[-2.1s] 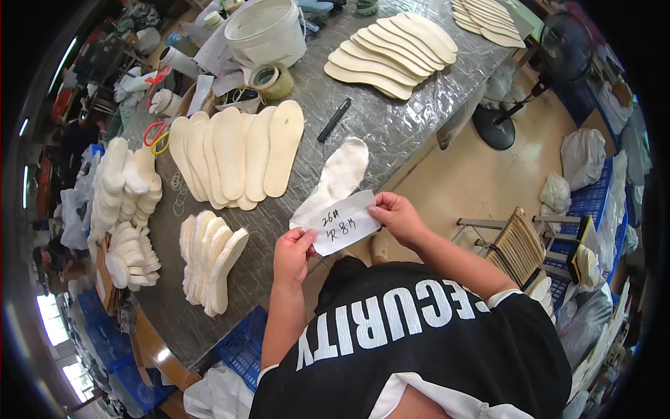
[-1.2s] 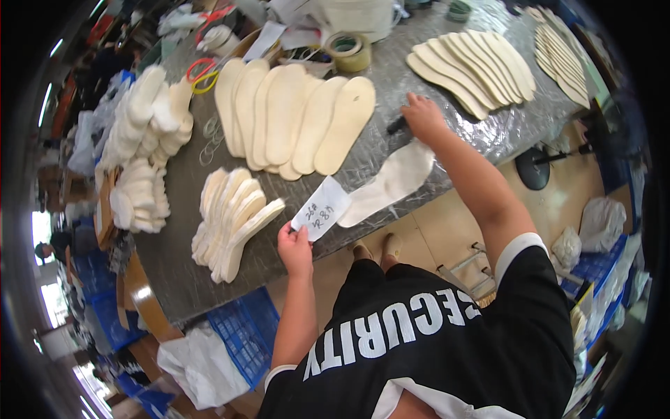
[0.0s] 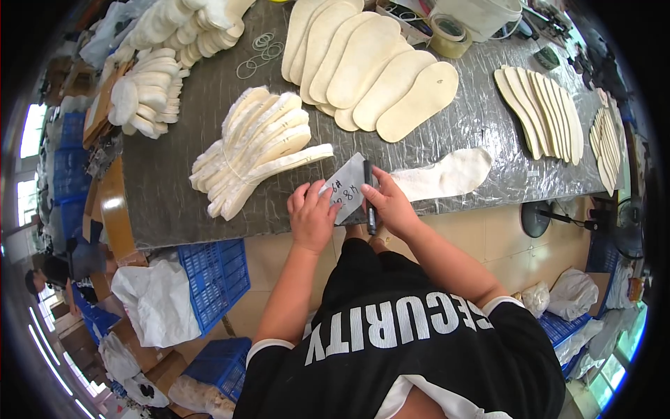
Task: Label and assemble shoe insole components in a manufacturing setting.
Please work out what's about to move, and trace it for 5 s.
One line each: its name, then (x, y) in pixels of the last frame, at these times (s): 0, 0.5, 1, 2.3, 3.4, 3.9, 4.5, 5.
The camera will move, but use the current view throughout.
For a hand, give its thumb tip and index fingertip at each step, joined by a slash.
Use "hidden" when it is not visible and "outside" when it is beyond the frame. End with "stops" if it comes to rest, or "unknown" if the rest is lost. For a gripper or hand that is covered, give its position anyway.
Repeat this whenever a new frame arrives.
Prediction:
white handwritten paper label: (347, 186) (348, 179) (335, 168) (336, 175) stops
black marker pen: (370, 197) (378, 192) (354, 176) (366, 176) (364, 176) (364, 179) (363, 174) (362, 192)
left hand: (335, 207)/(329, 191) (336, 218)/(330, 202) (325, 202)/(315, 187) (335, 228)/(331, 214) (331, 225)/(328, 211) unknown
right hand: (363, 185)/(362, 182) (374, 191)/(362, 196) (345, 178)/(346, 178) (354, 181)/(357, 176) (354, 182)/(357, 177) (353, 184)/(357, 180) (352, 178)/(356, 173) (353, 196)/(357, 192)

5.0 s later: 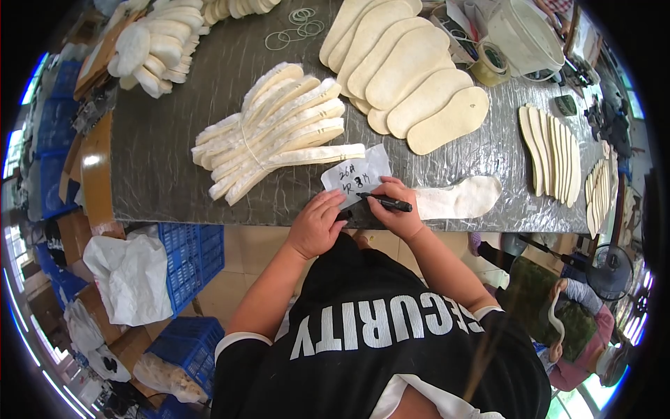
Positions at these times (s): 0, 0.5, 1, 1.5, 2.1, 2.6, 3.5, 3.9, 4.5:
white handwritten paper label: (356, 176) (356, 176) (355, 174) (357, 175) (359, 175) (337, 195) (325, 211) (260, 176) (221, 180)
black marker pen: (387, 201) (390, 200) (399, 198) (374, 207) (374, 199) (386, 195) (385, 215) (373, 199) (271, 142)
left hand: (341, 223)/(341, 207) (340, 223)/(341, 209) (341, 219)/(339, 208) (342, 219)/(340, 207) (338, 211)/(337, 204) (313, 174)/(308, 162) (294, 195)/(294, 193) (218, 168)/(222, 163) (191, 167)/(195, 164)
right hand: (370, 200)/(375, 196) (373, 199)/(377, 195) (384, 196)/(384, 191) (368, 207)/(369, 209) (368, 194)/(369, 201) (382, 184)/(377, 176) (381, 205)/(379, 195) (356, 181)/(357, 177) (267, 155)/(274, 156)

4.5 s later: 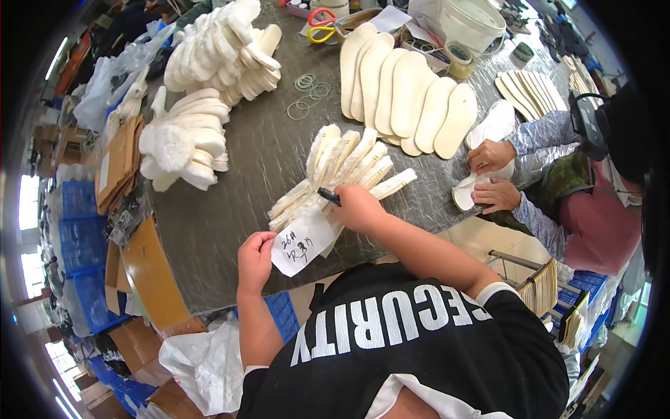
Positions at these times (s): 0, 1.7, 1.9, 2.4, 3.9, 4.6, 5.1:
white handwritten paper label: (301, 243) (324, 212) (324, 210) (339, 207) stops
black marker pen: (333, 197) (340, 183) (343, 178) (390, 191) hidden hidden hidden
left hand: (269, 241)/(271, 237) (296, 213)/(295, 208) (295, 212)/(294, 209) (326, 221)/(324, 215) (439, 72)/(435, 69) (417, 189)/(412, 188) (440, 201)/(435, 194)
right hand: (335, 208)/(339, 208) (348, 193)/(351, 188) (352, 187)/(353, 183) (374, 179)/(369, 179) (503, 191)/(503, 189) (501, 162)/(500, 155) (511, 164)/(509, 161)

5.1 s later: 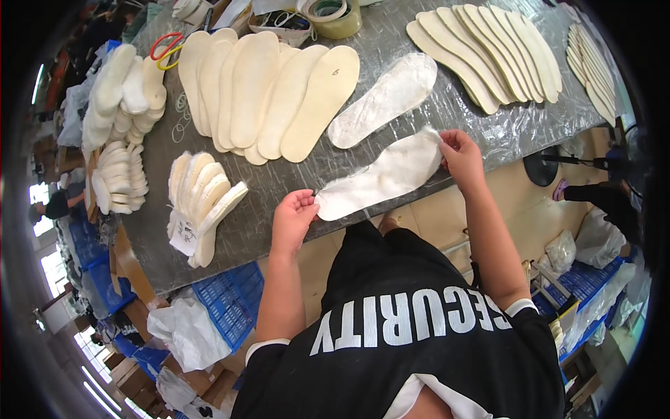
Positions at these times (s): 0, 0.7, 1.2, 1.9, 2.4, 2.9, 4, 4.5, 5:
white fleece insole liner: (379, 177) (403, 173) (416, 179) (501, 203) (532, 238) (541, 273) (603, 239) (637, 248) (640, 233)
left hand: (313, 203)/(312, 193) (365, 180)/(361, 174) (377, 175)/(378, 175) (472, 179)/(468, 182) (482, 208)/(492, 199) (529, 253)/(546, 243) (570, 198)/(565, 204) (520, 159)/(515, 159) (550, 128)/(546, 127)
right hand: (440, 145)/(439, 140) (448, 150)/(448, 145) (472, 153)/(474, 147) (554, 207)/(555, 193) (560, 246)/(562, 237) (592, 289)/(597, 276) (616, 259)/(615, 242) (640, 267)/(641, 254) unknown

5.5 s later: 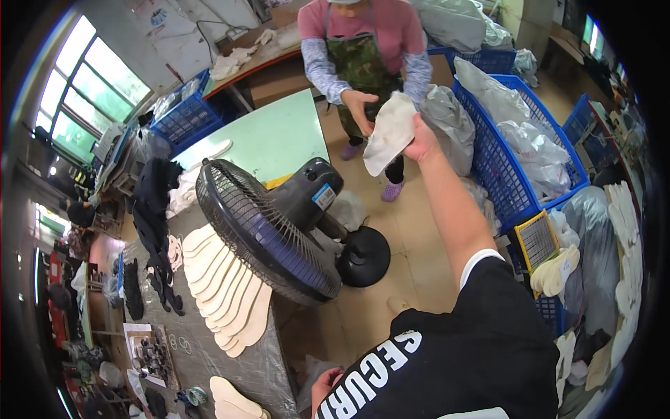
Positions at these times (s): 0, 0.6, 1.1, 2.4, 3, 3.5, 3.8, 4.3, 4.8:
white fleece insole liner: (389, 134) (367, 136) (324, 120) hidden hidden hidden hidden hidden hidden
left hand: (327, 389)/(326, 385) (358, 382)/(354, 376) (360, 395)/(353, 388) outside outside outside outside outside outside
right hand: (415, 113)/(392, 110) (400, 112)/(389, 116) (420, 153)/(413, 155) outside outside outside outside outside outside

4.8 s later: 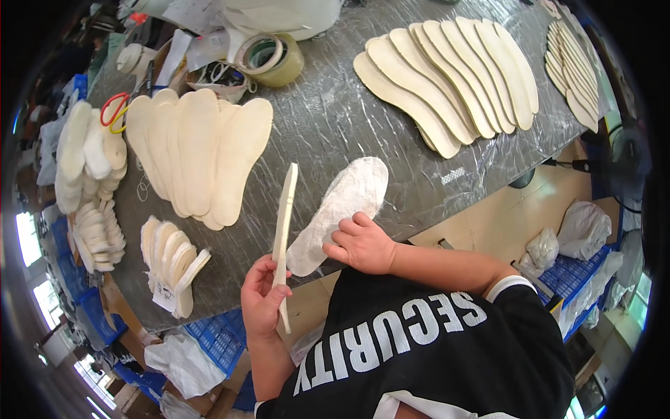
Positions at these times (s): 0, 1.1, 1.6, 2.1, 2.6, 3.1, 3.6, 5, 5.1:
white fleece insole liner: (339, 213) (350, 188) stops
cream foam insole marked 6: (284, 243) (362, 210) (355, 240) (352, 217) (357, 207) (360, 205) stops
left hand: (284, 285)/(276, 265) (329, 271)/(316, 237) (339, 284)/(327, 243) (337, 269)/(318, 239) (340, 259)/(323, 230) (340, 256)/(325, 225) (342, 254)/(327, 224) (333, 244)/(322, 217) (331, 244)/(320, 217)
right hand: (342, 255)/(339, 249) (391, 184)/(382, 169) (392, 201)/(387, 203) (397, 180)/(385, 163) (390, 184)/(372, 171) (391, 184)/(371, 171) (391, 185)/(370, 168) (367, 234)/(363, 234) (363, 228)/(363, 229)

